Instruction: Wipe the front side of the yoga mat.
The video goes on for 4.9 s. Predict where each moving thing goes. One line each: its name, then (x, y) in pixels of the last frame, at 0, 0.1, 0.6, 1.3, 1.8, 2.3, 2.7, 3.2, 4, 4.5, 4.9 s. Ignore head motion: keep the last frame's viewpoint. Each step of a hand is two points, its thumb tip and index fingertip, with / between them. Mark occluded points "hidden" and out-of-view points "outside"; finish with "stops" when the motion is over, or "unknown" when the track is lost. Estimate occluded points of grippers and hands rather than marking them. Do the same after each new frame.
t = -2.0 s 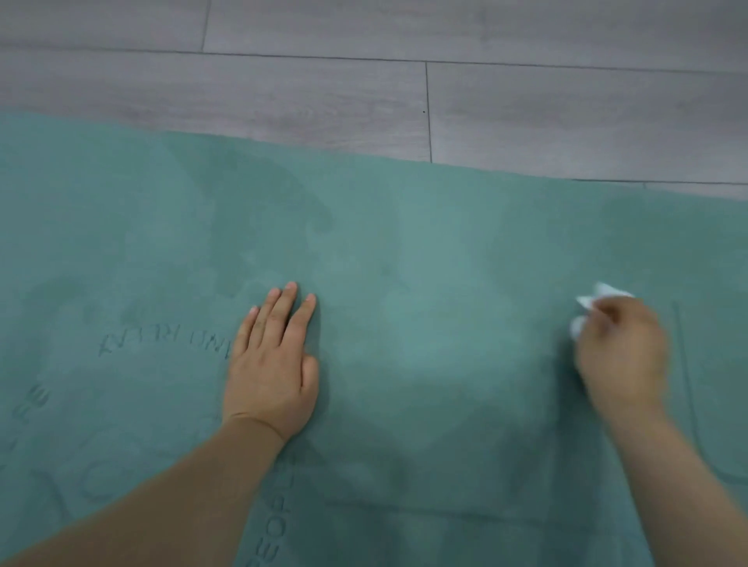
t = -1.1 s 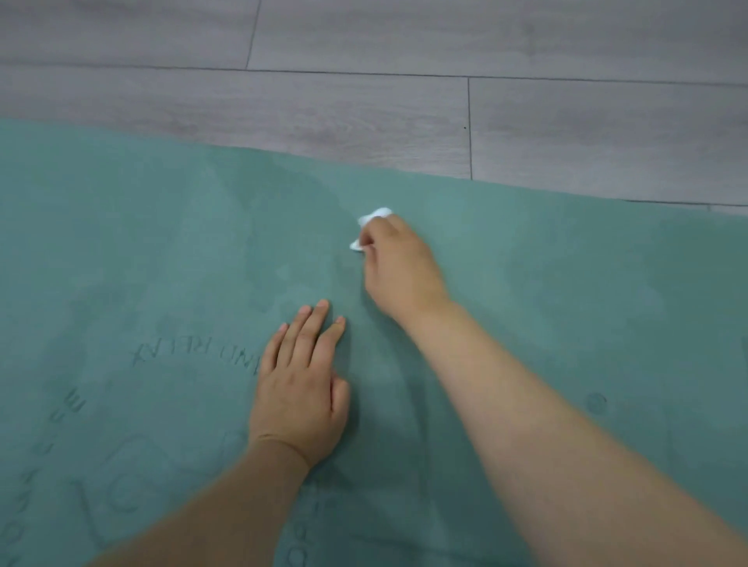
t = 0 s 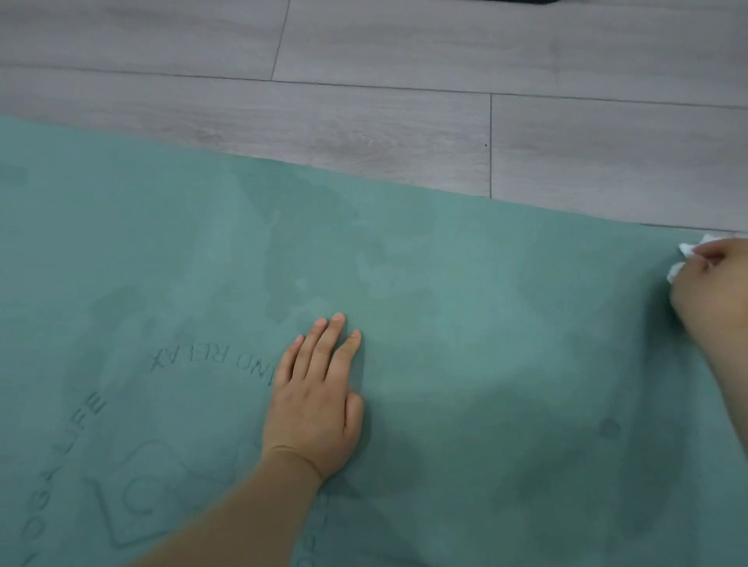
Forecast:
crumpled white wipe: (692, 255) (634, 242) (394, 376) (380, 503) (424, 324) (512, 217) (448, 399) (464, 562) (540, 389) outside (611, 216)
right hand: (700, 254)/(703, 262) (634, 249)/(632, 246) (401, 409)/(387, 395) (406, 542)/(392, 536) (435, 348)/(422, 343) (525, 231)/(517, 223) (471, 412)/(457, 409) outside/(446, 561) (543, 395)/(536, 390) outside (625, 220)/(635, 212)

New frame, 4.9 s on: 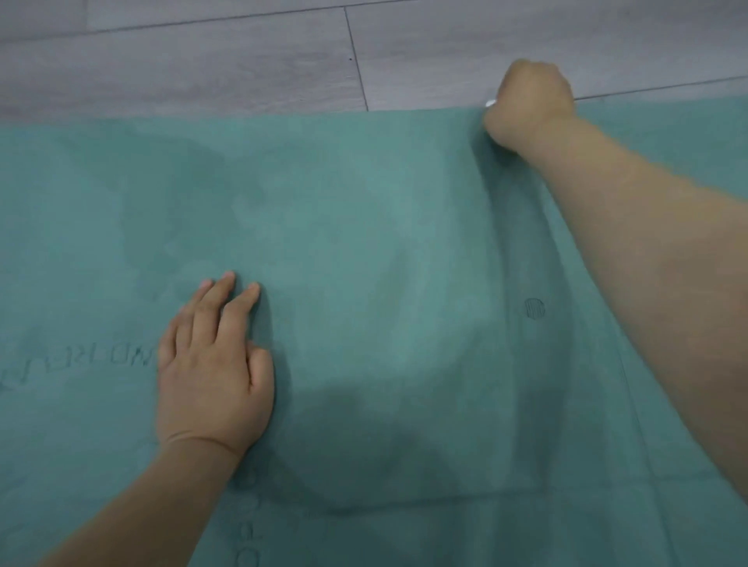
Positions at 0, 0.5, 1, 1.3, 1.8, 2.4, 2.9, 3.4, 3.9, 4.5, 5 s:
crumpled white wipe: (491, 105) (563, 320) (558, 282) (578, 467) (251, 179) (237, 183) outside outside outside outside outside
left hand: (249, 346)/(246, 291) (248, 346)/(245, 290) (250, 348)/(245, 291) (251, 348)/(245, 293) (254, 349)/(252, 302) outside outside outside outside outside outside
right hand: (504, 104)/(512, 96) (566, 320)/(561, 325) (570, 282)/(565, 283) (582, 463)/(578, 460) (239, 211)/(231, 206) (228, 201)/(228, 199) outside outside outside outside/(14, 177) outside

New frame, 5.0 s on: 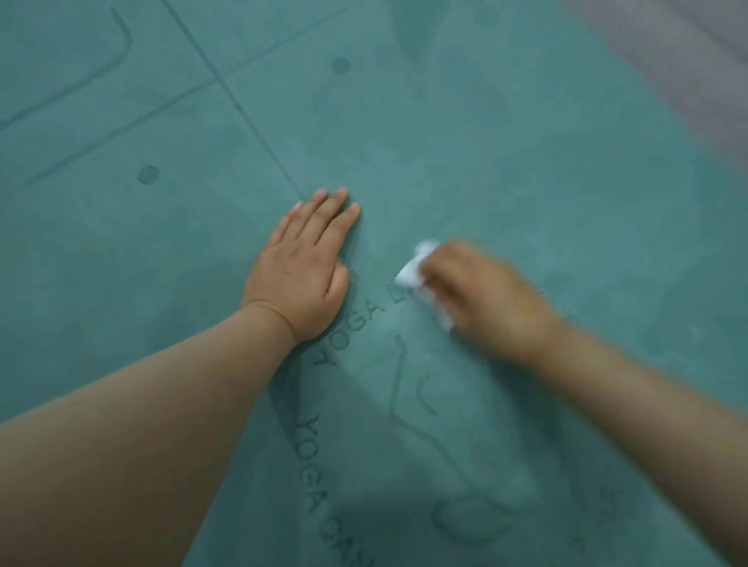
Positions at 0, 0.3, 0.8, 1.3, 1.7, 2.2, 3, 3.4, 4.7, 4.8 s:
crumpled white wipe: (421, 275) (587, 162) (470, 261) (462, 263) (606, 157) (465, 204) (558, 208) (681, 165) (525, 311) (472, 473)
left hand: (336, 261)/(349, 209) (339, 260)/(351, 208) (360, 325)/(342, 271) (400, 417)/(371, 349) (397, 419)/(373, 352) stops
right hand: (426, 293)/(418, 279) (622, 165)/(622, 161) (493, 254)/(502, 261) (476, 265)/(478, 267) (622, 155)/(623, 166) (475, 206)/(485, 204) (574, 211)/(578, 223) (688, 157)/(692, 177) (533, 313)/(551, 329) (496, 469)/(503, 466)

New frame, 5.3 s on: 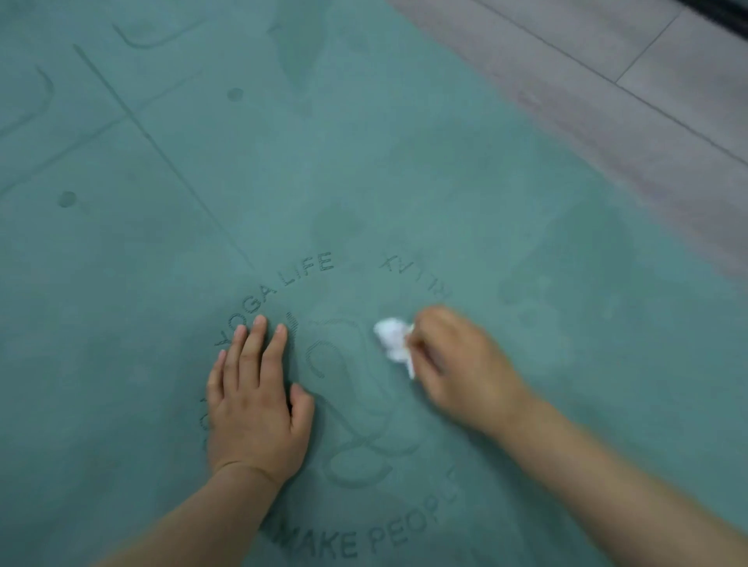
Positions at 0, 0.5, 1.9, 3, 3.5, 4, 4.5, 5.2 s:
crumpled white wipe: (396, 341) (571, 189) (406, 462) (533, 378) (404, 448) (386, 406) (261, 245) (277, 234)
right hand: (416, 343)/(423, 346) (578, 177)/(583, 209) (424, 462)/(431, 461) (552, 395)/(553, 407) (422, 463)/(417, 465) (393, 409)/(402, 423) (268, 254)/(279, 241) (284, 242)/(296, 228)

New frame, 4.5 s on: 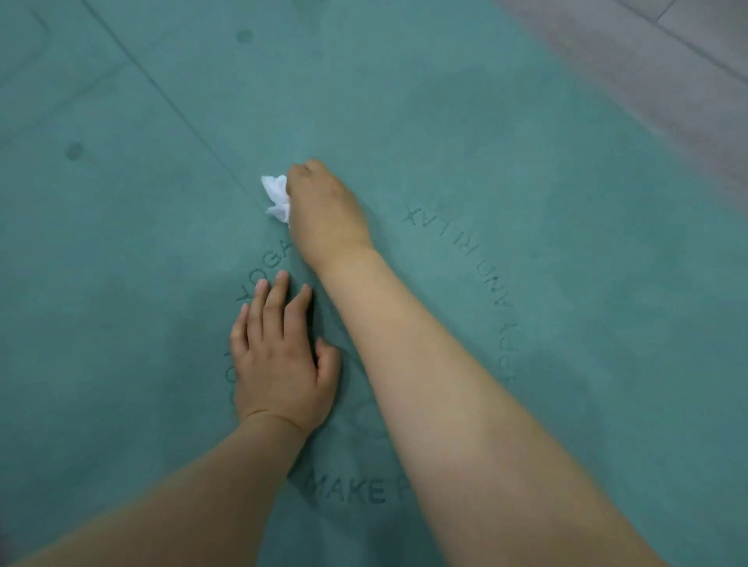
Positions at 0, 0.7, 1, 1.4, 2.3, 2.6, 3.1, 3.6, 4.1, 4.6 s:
crumpled white wipe: (278, 198) (295, 185) (527, 355) (304, 176) (465, 190) (559, 235) (544, 216) (541, 214) (655, 291) (532, 160)
left hand: (318, 339)/(299, 291) (317, 338)/(299, 291) (318, 336)/(299, 289) (317, 337)/(300, 290) (318, 337)/(302, 292) (318, 337)/(302, 290) (318, 337)/(302, 292) (395, 248)/(377, 193) (399, 235)/(393, 186) (399, 235)/(393, 188)
right hand: (286, 207)/(296, 194) (303, 194)/(314, 179) (535, 368)/(539, 371) (315, 196)/(327, 181) (457, 180)/(477, 198) (567, 225)/(573, 242) (550, 213)/(556, 221) (555, 214)/(558, 220) (665, 293)/(663, 306) (537, 165)/(539, 179)

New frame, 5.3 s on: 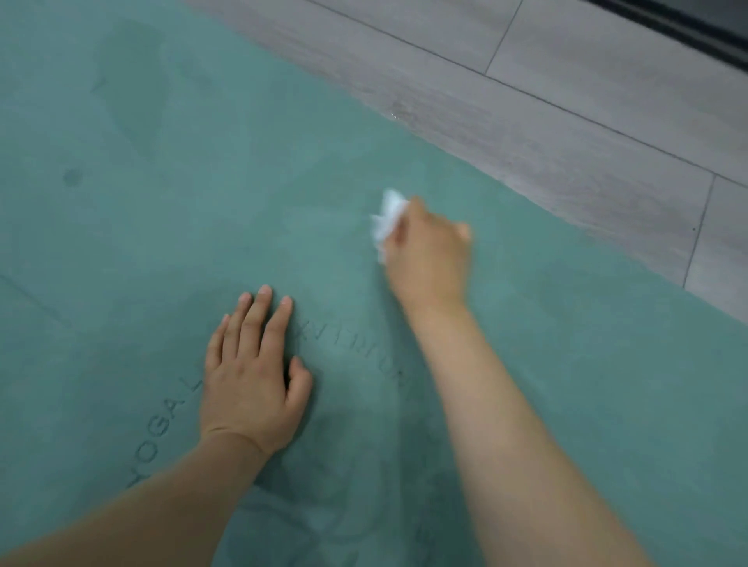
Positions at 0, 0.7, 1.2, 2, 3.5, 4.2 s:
crumpled white wipe: (388, 221) (445, 209) (320, 164) (474, 187) (251, 155) (258, 157)
left hand: (293, 358)/(281, 303) (291, 361)/(280, 305) (292, 361)/(281, 306) (295, 360)/(282, 304) (297, 371)/(289, 311) (43, 287)/(61, 241)
right hand: (393, 223)/(408, 224) (453, 213)/(468, 216) (344, 174)/(361, 168) (481, 189)/(497, 191) (260, 156)/(272, 149) (262, 153)/(278, 160)

